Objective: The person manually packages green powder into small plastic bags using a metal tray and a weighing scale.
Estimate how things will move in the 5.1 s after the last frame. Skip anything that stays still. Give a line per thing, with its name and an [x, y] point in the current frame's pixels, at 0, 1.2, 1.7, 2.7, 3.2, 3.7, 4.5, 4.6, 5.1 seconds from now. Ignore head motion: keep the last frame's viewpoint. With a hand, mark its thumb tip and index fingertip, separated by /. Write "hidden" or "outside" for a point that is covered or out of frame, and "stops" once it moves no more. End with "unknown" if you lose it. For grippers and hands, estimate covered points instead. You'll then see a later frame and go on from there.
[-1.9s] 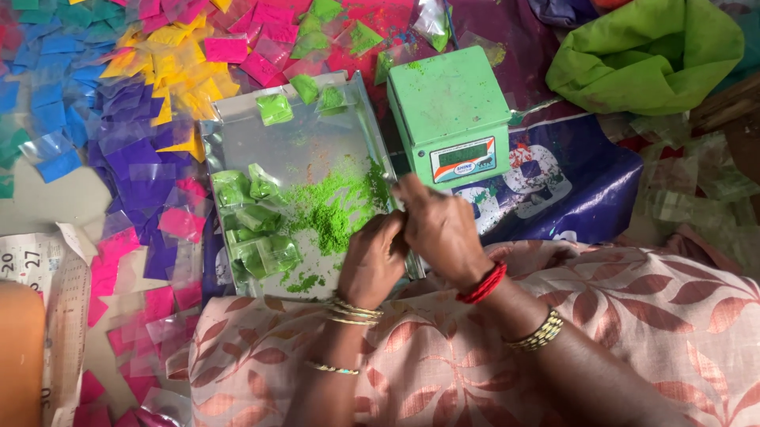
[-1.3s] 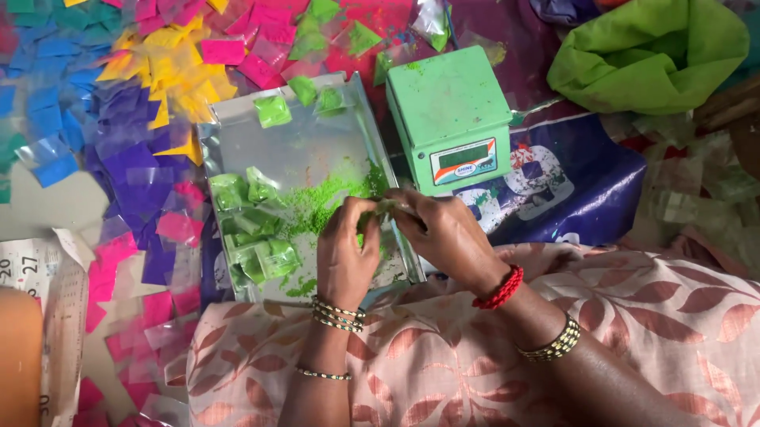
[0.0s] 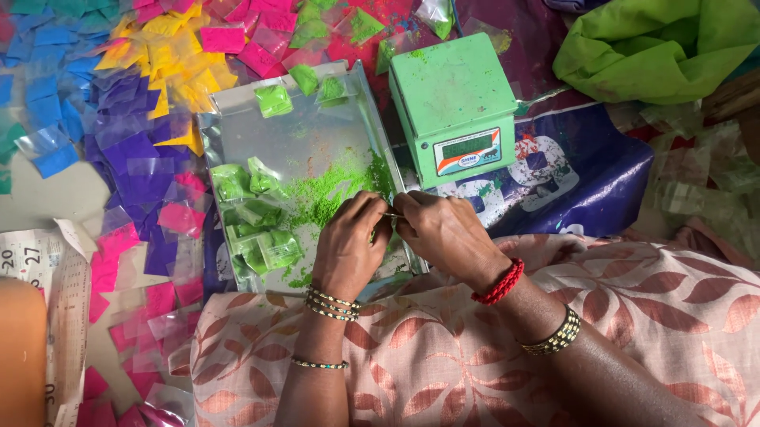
metal spoon: [401, 218] [400, 210] [417, 206] [414, 205] [409, 207] [421, 216] [409, 208] [411, 207] [427, 220]

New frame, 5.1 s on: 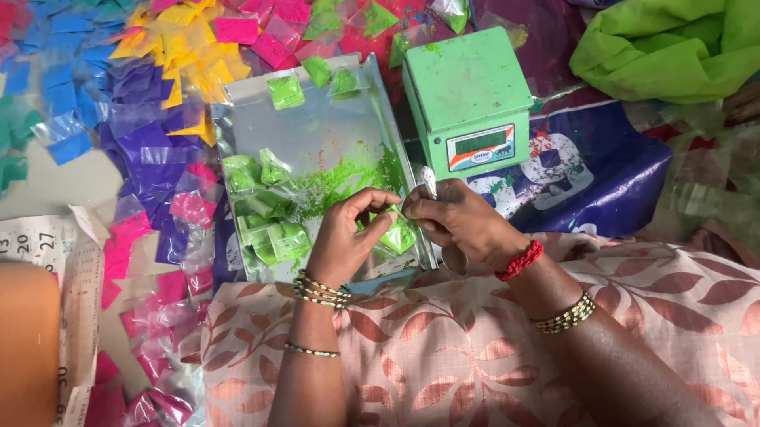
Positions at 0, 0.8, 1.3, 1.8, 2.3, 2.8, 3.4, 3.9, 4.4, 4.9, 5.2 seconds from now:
small plastic bag of green powder: [395, 232] [386, 233] [380, 241] [385, 241] [391, 219] [400, 210] [395, 211] [398, 209] [394, 217] [384, 236] [380, 236]
metal spoon: [442, 221] [444, 218] [429, 222] [431, 217] [429, 207] [445, 216] [444, 213] [433, 202] [427, 201] [414, 219] [412, 222]
left hand: [395, 217]/[398, 201] [383, 215]/[389, 199] [373, 214]/[382, 200] [380, 212]/[390, 199] [388, 207]/[392, 188] [402, 212]/[400, 189] [395, 209]/[395, 185] [396, 212]/[400, 186] [389, 208]/[387, 184] [385, 215]/[385, 193] [387, 218]/[392, 196]
right hand: [410, 208]/[411, 216] [403, 219]/[399, 219] [401, 230]/[391, 215] [401, 224]/[398, 219] [407, 205]/[411, 203] [417, 196]/[418, 213] [410, 198]/[410, 209] [413, 204]/[423, 210] [407, 204]/[402, 191] [402, 226]/[400, 214] [400, 231]/[401, 219]

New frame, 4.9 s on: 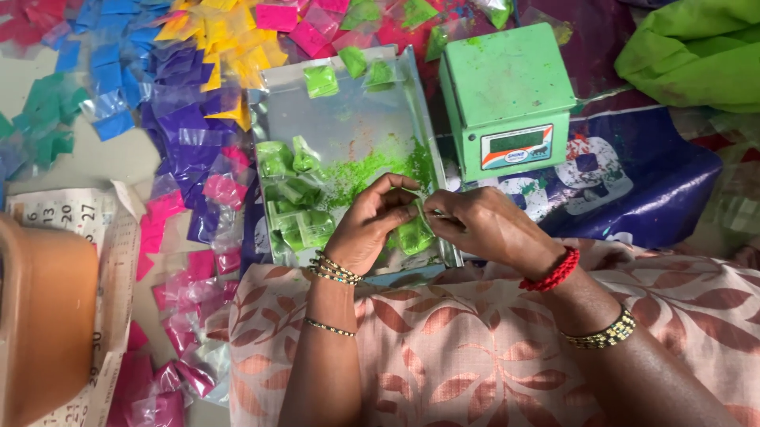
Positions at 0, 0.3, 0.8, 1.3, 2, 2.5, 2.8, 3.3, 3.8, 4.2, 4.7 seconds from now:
small plastic bag of green powder: [413, 231] [408, 231] [415, 224] [423, 222] [415, 216] [418, 219] [418, 222] [411, 220] [417, 213] [418, 216] [409, 204]
metal spoon: [444, 216] [441, 219] [439, 207] [446, 199] [442, 202] [436, 207] [433, 211] [443, 201] [447, 200] [460, 199] [471, 219]
left hand: [415, 210]/[416, 188] [416, 213]/[422, 191] [418, 219]/[424, 204] [416, 213]/[419, 203] [411, 207]/[408, 184] [412, 208]/[415, 196] [411, 212]/[412, 200] [417, 215]/[417, 204] [414, 205]/[415, 193] [415, 201]/[418, 187] [404, 193]/[408, 176]
right hand: [432, 222]/[431, 209] [429, 227]/[431, 214] [428, 216]/[439, 207] [428, 205]/[442, 204] [426, 205]/[438, 202] [427, 206]/[430, 200] [424, 215]/[431, 207] [425, 207]/[435, 202] [429, 200]/[429, 195] [433, 197]/[431, 195] [440, 201]/[453, 193]

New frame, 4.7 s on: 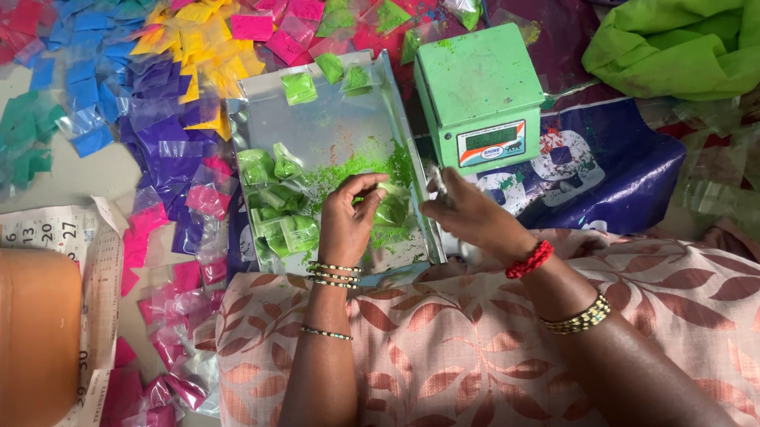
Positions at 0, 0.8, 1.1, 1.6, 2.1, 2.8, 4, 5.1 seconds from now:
small plastic bag of green powder: [391, 204] [397, 199] [398, 200] [395, 200] [403, 213] [395, 231] [399, 222] [399, 211]
metal spoon: [451, 216] [423, 235] [418, 223] [417, 215] [415, 207] hidden [410, 209] [419, 203]
left hand: [385, 193]/[389, 176] [388, 192]/[390, 181] [392, 193]/[392, 183] [386, 194]/[385, 184] [393, 201]/[397, 184] [386, 207]/[397, 195] [394, 206]/[398, 200] [394, 199]/[394, 187]
right hand: [420, 200]/[433, 191] [409, 202]/[397, 224] [409, 203]/[407, 219] [423, 213]/[415, 198] [413, 207]/[406, 186] [421, 221]/[404, 201] [405, 215]/[410, 203] [410, 206]/[417, 197]

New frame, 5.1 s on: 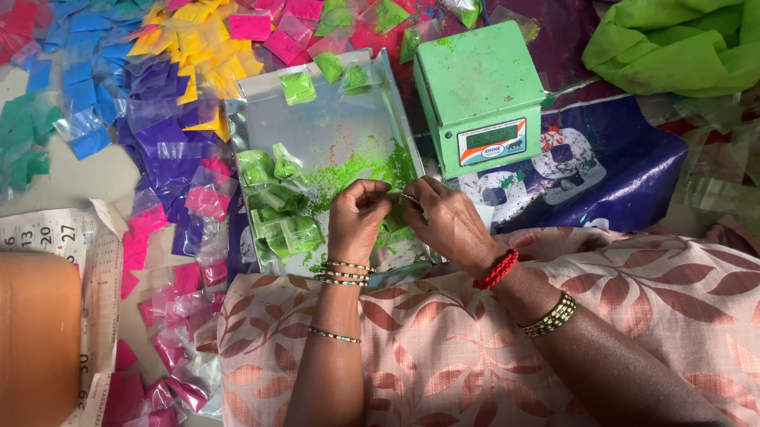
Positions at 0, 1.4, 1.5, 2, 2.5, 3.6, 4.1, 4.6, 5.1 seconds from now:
small plastic bag of green powder: [395, 211] [403, 202] [403, 201] [408, 204] [399, 212] [400, 202] [398, 200] [401, 194] [399, 217]
metal spoon: [416, 203] [450, 204] [450, 203] [451, 204] [447, 208] [448, 203] [450, 199] [446, 189] [433, 205]
left hand: [391, 199]/[390, 187] [394, 195]/[391, 181] [395, 195]/[391, 181] [396, 199]/[398, 190] [388, 191]/[389, 183] [399, 197]/[398, 191] [390, 193]/[392, 185] [382, 196]/[388, 191] [389, 208]/[393, 203]
right hand: [407, 206]/[413, 197] [417, 191]/[415, 190] [418, 189]/[416, 191] [423, 183]/[421, 186] [410, 199]/[414, 199] [413, 190]/[412, 189] [415, 192]/[413, 188] [421, 194]/[409, 190] [410, 214]/[403, 203]

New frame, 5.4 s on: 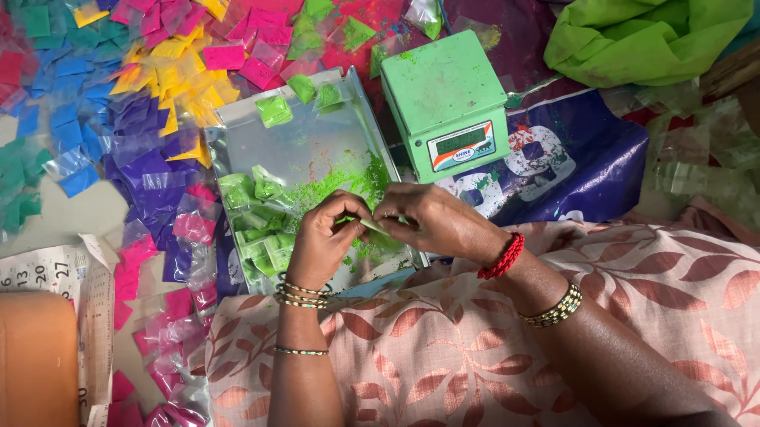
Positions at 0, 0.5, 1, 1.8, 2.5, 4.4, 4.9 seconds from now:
small plastic bag of green powder: [378, 232] [372, 236] [382, 226] [386, 217] [382, 213] [365, 210] [361, 203]
metal spoon: [398, 222] [380, 239] [394, 212] [414, 192] [414, 195] outside outside
left hand: [367, 222]/[365, 219] [365, 232]/[368, 223] [379, 222]/[382, 221] [382, 207]/[377, 198] [375, 203]/[375, 198] [354, 191]/[349, 192] [352, 185]/[348, 186]
right hand: [385, 228]/[380, 219] [382, 242]/[384, 229] [383, 223]/[390, 205] [394, 203]/[398, 200] [392, 202]/[395, 201] outside outside

